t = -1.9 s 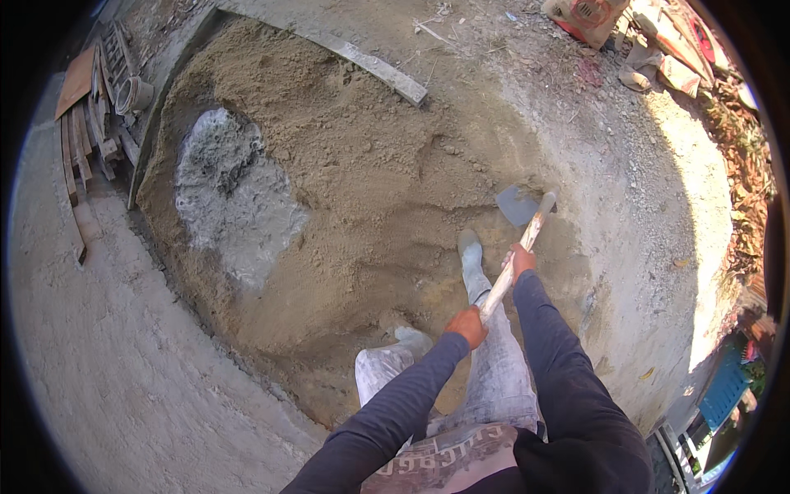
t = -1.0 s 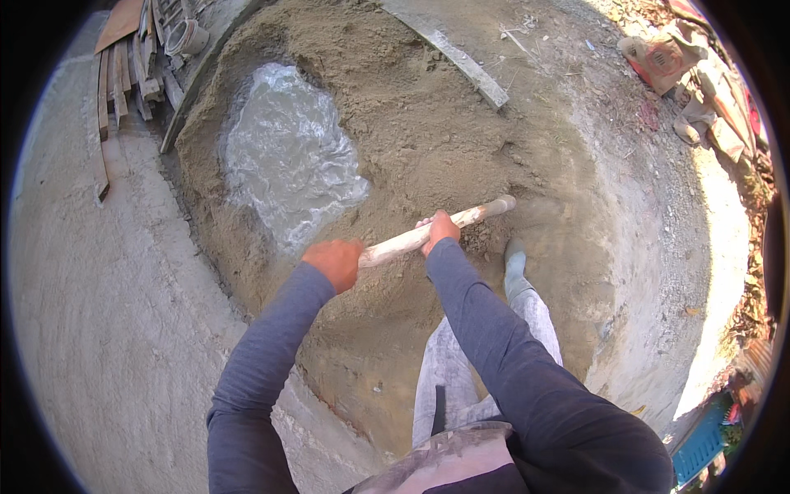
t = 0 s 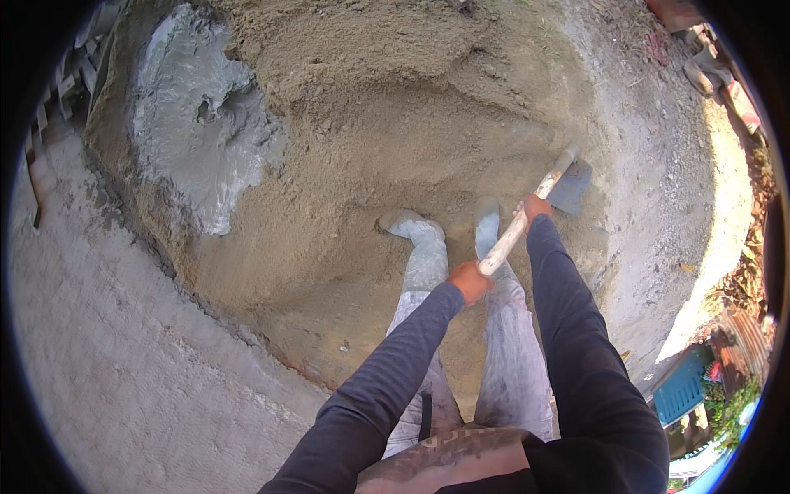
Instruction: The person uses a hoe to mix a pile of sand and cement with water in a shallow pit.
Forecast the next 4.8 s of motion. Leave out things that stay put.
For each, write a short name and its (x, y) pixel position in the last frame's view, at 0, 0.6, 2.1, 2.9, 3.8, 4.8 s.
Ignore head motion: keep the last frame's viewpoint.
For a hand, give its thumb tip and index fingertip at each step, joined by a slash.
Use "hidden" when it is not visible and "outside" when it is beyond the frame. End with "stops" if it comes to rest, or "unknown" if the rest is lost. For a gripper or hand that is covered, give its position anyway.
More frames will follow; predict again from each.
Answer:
wooden-handled hoe: (533, 205) (284, 233) (357, 37) (583, 96) (116, 151) (462, 169)
left hand: (494, 284)/(485, 276) (197, 412)/(187, 387) (185, 152)/(198, 127) (558, 232)/(543, 212) (83, 342)/(74, 315) (410, 266)/(403, 252)
right hand: (527, 195)/(526, 197) (258, 242)/(263, 246) (358, 48)/(352, 56) (556, 106)/(559, 110) (137, 144)/(145, 146) (454, 161)/(454, 165)

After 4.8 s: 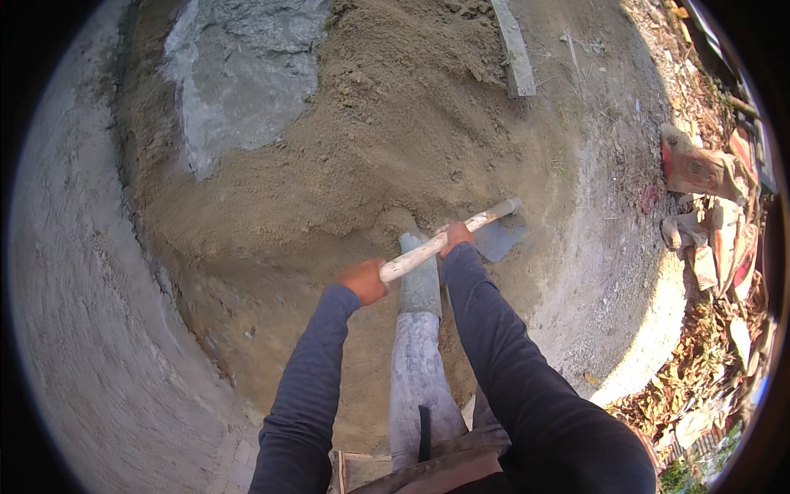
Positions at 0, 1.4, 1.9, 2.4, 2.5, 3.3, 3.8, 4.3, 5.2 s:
wooden-handled hoe: (464, 228) (642, 177) (579, 102) (409, 274) (364, 354) (355, 324) (260, 240) (323, 316) (211, 237)
left hand: (391, 286)/(388, 271) (381, 402)/(384, 399) (494, 434)/(495, 429) (343, 429)/(348, 413) (348, 437)/(364, 418) (356, 297)/(360, 299) (249, 187)/(260, 184) (323, 288)/(332, 288) (169, 215)/(191, 210)
right hand: (456, 216)/(453, 220) (637, 188)/(630, 180) (597, 137)/(608, 138) (493, 319)/(500, 280) (440, 386)/(429, 341) (365, 320)/(374, 315) (238, 203)/(253, 153) (355, 307)/(358, 289) (173, 218)/(189, 165)

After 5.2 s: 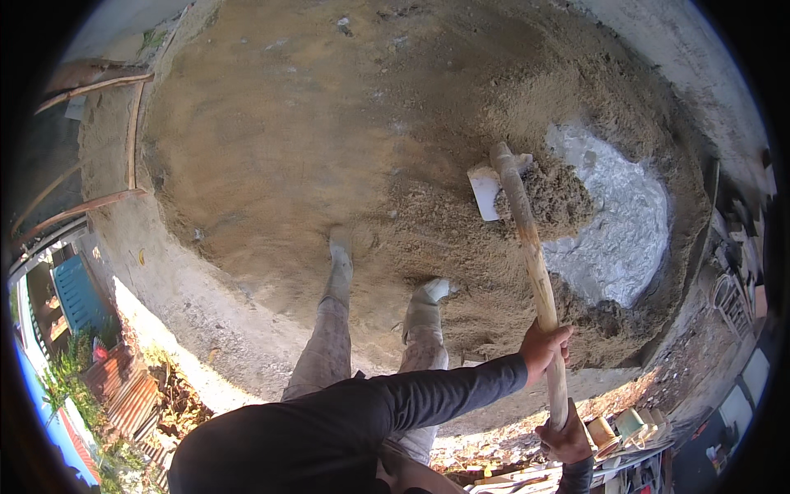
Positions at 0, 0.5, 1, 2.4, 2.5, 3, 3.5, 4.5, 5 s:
wooden-handled hoe: (537, 269) (346, 233) (501, 297) (442, 74) (491, 84) (593, 156) (377, 49) (490, 43) outside
left hand: (570, 324)/(558, 323) (358, 230)/(358, 232) (519, 308)/(514, 313) (449, 91)/(443, 91) (500, 107)/(493, 107) (628, 205)/(618, 212) (388, 68)/(386, 68) (522, 92)/(513, 95) outside
right hand: (540, 423)/(551, 401) (369, 290)/(372, 283) (537, 386)/(543, 373) (444, 120)/(447, 133) (504, 146)/(505, 158) (612, 338)/(619, 322) (371, 86)/(375, 90) (523, 147)/(521, 147) outside

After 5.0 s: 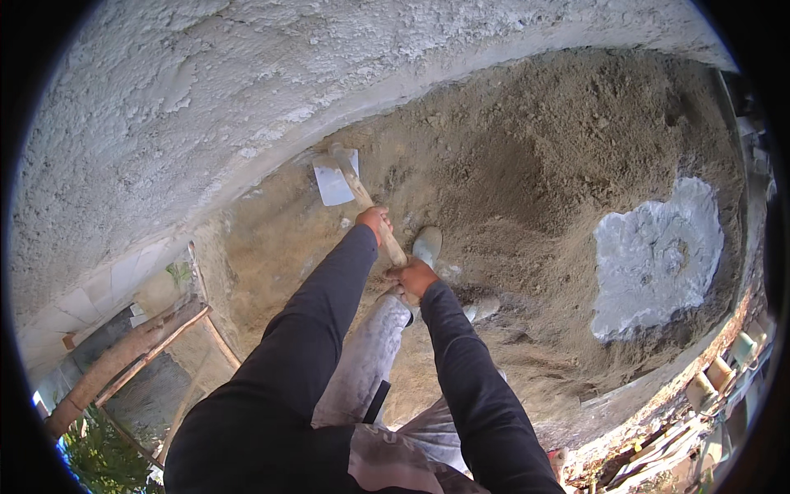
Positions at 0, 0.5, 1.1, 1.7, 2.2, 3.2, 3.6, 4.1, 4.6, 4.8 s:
wooden-handled hoe: (370, 210) (524, 252) (572, 375) (372, 162) (493, 151) (442, 191) (526, 215) (604, 380) (577, 339) (587, 358)
handful of small stones: hidden hidden hidden hidden hidden hidden hidden hidden (455, 100) (471, 113)
left hand: (388, 208)/(385, 211) (546, 274)/(541, 277) (605, 412)/(601, 415) (374, 159)/(372, 163) (504, 146)/(505, 152) (473, 209)/(468, 212) (536, 232)/(532, 234) (583, 449)/(582, 442) (467, 109)/(456, 96) (478, 112)/(467, 104)
right hand: (387, 277)/(393, 275) (545, 350)/(548, 342) (592, 490)/(613, 466) (438, 147)/(421, 138) (592, 177)/(578, 155) (490, 302)/(488, 288) (531, 320)/(532, 312) outside (563, 460)/(576, 451) (572, 479)/(584, 469)

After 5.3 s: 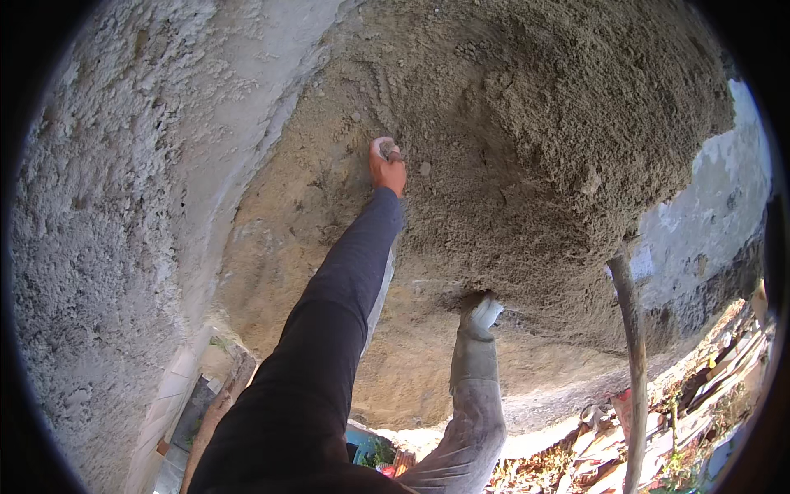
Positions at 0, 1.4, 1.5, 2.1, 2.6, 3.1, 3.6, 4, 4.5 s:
wooden-handled hoe: (638, 361) (624, 378) (620, 386) (586, 443) (455, 469) (325, 452) (355, 447) (378, 442) (407, 463)
handful of small stones: (388, 149) (574, 160) (574, 161) (385, 436) outside outside outside hidden hidden
left hand: (392, 147)/(384, 139) (577, 172)/(585, 153) (570, 166)/(578, 147) (414, 436)/(411, 428) outside/(685, 484) (357, 404)/(364, 383) unknown
right hand: outside outside/(617, 490) outside/(613, 484) (523, 489)/(535, 479) (387, 483)/(391, 476) (327, 459)/(338, 447) (311, 447)/(314, 441) (349, 444)/(348, 436) (392, 471)/(396, 471)

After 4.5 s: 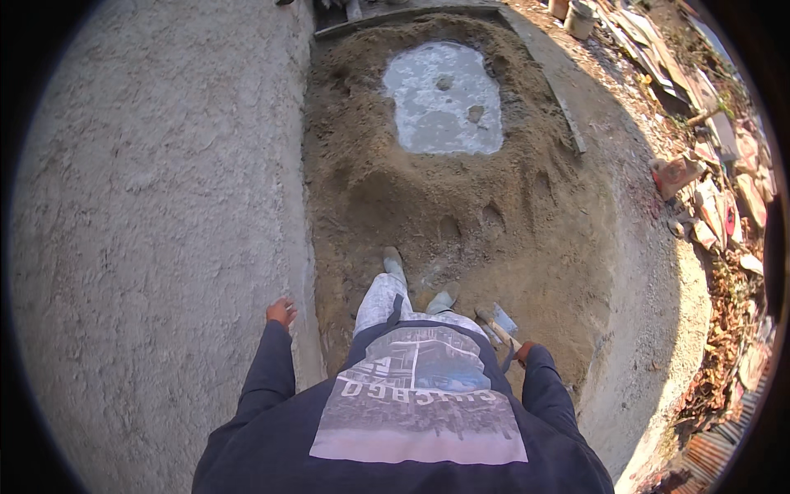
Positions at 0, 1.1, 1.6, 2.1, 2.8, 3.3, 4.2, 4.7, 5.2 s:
wooden-handled hoe: (507, 338) (444, 367) (443, 323) (440, 282) (452, 249) (413, 326) (408, 276) hidden hidden
left hand: (294, 302)/(296, 299) (318, 286)/(318, 290) (259, 191)/(259, 182) (198, 152)/(196, 142) (217, 151)/(214, 144) (298, 206)/(301, 208) (298, 215)/(298, 219) (304, 235)/(304, 238) (307, 248)/(309, 250)
right hand: (514, 362)/(522, 364) (442, 388)/(449, 397) (437, 394)/(446, 397) (438, 314)/(450, 322) (446, 277)/(460, 284) (402, 332)/(413, 337) (403, 299)/(414, 309) (424, 332)/(433, 337) (430, 326)/(440, 329)

